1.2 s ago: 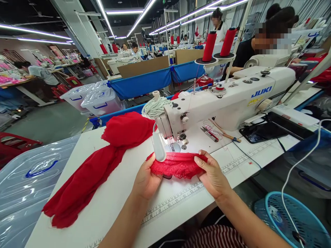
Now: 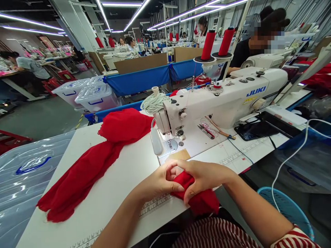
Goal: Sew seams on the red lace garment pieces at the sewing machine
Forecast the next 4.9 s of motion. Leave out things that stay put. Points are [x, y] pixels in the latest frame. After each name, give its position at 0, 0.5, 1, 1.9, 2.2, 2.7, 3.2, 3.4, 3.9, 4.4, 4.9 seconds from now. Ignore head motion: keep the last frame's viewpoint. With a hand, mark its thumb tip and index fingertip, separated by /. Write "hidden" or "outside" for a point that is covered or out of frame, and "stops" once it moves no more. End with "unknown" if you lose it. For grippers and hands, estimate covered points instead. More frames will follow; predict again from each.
small red lace garment piece: [195, 194] [181, 183] [179, 182] [179, 179] [180, 180] [174, 184] [176, 184] [175, 185] [176, 184] [177, 180] [179, 162]
left hand: [185, 189]/[187, 172] [180, 164]/[180, 171] [171, 153]/[172, 161] [177, 161]/[178, 157] [178, 162]/[178, 162] [172, 155]/[176, 161] [174, 156]/[180, 160] [175, 158]/[180, 161] [176, 159]/[180, 162] [168, 152]/[172, 159] [173, 158]/[175, 156]
right hand: [182, 200]/[164, 174] [187, 163]/[190, 166] [187, 160]/[190, 168] [181, 159]/[182, 150] [193, 145]/[194, 154] [177, 159]/[179, 163] [183, 154]/[178, 150] [176, 156]/[171, 159] [177, 154]/[175, 162] [184, 152]/[182, 153] [188, 154]/[189, 154]

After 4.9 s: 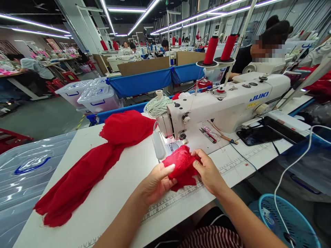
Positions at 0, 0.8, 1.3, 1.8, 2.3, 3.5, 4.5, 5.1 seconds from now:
small red lace garment piece: [181, 167] [175, 161] [170, 161] [167, 159] [166, 159] [167, 160] [175, 164] [174, 164]
left hand: [175, 163]/[177, 161] [162, 153]/[164, 145] [162, 152]/[158, 148] [156, 151]/[155, 148] [155, 151]/[155, 147] [153, 153]/[152, 148] unknown
right hand: [190, 158]/[191, 159] [190, 152]/[187, 145] [186, 157]/[184, 146] [183, 162]/[184, 146] [181, 164]/[184, 146] [183, 161]/[187, 150] [184, 160]/[185, 154] unknown

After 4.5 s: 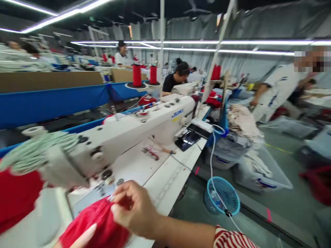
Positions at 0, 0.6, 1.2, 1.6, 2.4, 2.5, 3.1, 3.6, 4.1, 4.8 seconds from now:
small red lace garment piece: [98, 226] [96, 227] [94, 228] [95, 227] [93, 225] [93, 226] [86, 224] [86, 232] [83, 233] [84, 235]

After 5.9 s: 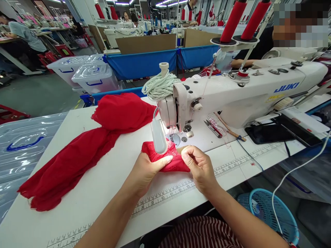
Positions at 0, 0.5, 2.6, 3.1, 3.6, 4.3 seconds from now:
small red lace garment piece: [167, 157] [167, 158] [159, 167] [166, 164] [173, 162] [178, 157]
left hand: [174, 156]/[173, 150] [177, 157]/[175, 151] [157, 160]/[165, 161] unknown
right hand: [185, 154]/[185, 161] [183, 156]/[186, 168] unknown

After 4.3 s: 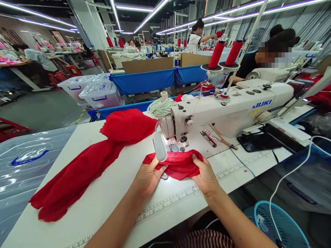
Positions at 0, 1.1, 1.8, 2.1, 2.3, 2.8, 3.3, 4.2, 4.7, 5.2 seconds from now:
small red lace garment piece: [177, 165] [176, 166] [178, 165] [179, 165] [178, 165] [176, 161] [155, 189] [169, 181] [159, 193] outside
left hand: [162, 154]/[162, 154] [160, 158]/[161, 160] [163, 169]/[165, 167] [164, 173]/[165, 168] [160, 163]/[162, 161] [153, 151]/[156, 152] [148, 180]/[140, 181] [152, 158]/[165, 157] [141, 174]/[151, 172] [36, 213]/[32, 223]
right hand: [192, 152]/[192, 153] [192, 154]/[193, 153] [195, 157]/[197, 154] [195, 156]/[196, 153] [194, 156]/[194, 153] [192, 161]/[188, 159] [164, 222]/[154, 216] [179, 173]/[173, 166] [175, 180]/[169, 176] [168, 189]/[164, 185]

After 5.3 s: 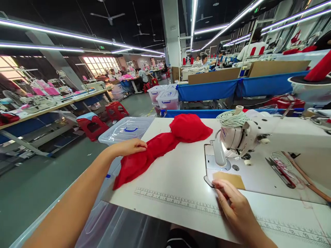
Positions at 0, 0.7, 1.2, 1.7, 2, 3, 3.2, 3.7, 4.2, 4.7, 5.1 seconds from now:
small red lace garment piece: [132, 166] [149, 155] [158, 137] [156, 134] stops
long stack of red fabric pieces: [159, 145] [165, 165] [170, 165] stops
red lace garment piece: hidden hidden hidden hidden [172, 168] [228, 207] [228, 204] [233, 202] stops
left hand: [147, 152]/[142, 155] [162, 140]/[159, 142] [156, 131]/[155, 130] [169, 142]/[168, 143] [174, 164]/[173, 170] [231, 180]/[232, 180] [230, 176]/[233, 174] [229, 176]/[232, 172] [229, 177]/[233, 174] [222, 166]/[220, 171] [217, 164]/[219, 166]
right hand: [218, 191]/[213, 185] [216, 191]/[210, 186] [216, 190]/[210, 186] [216, 190]/[210, 188] [219, 192]/[211, 190] [231, 179]/[228, 168] [233, 172]/[230, 172] [241, 173]/[237, 166] [243, 175]/[242, 178] [232, 183]/[239, 199] [235, 183]/[242, 198]

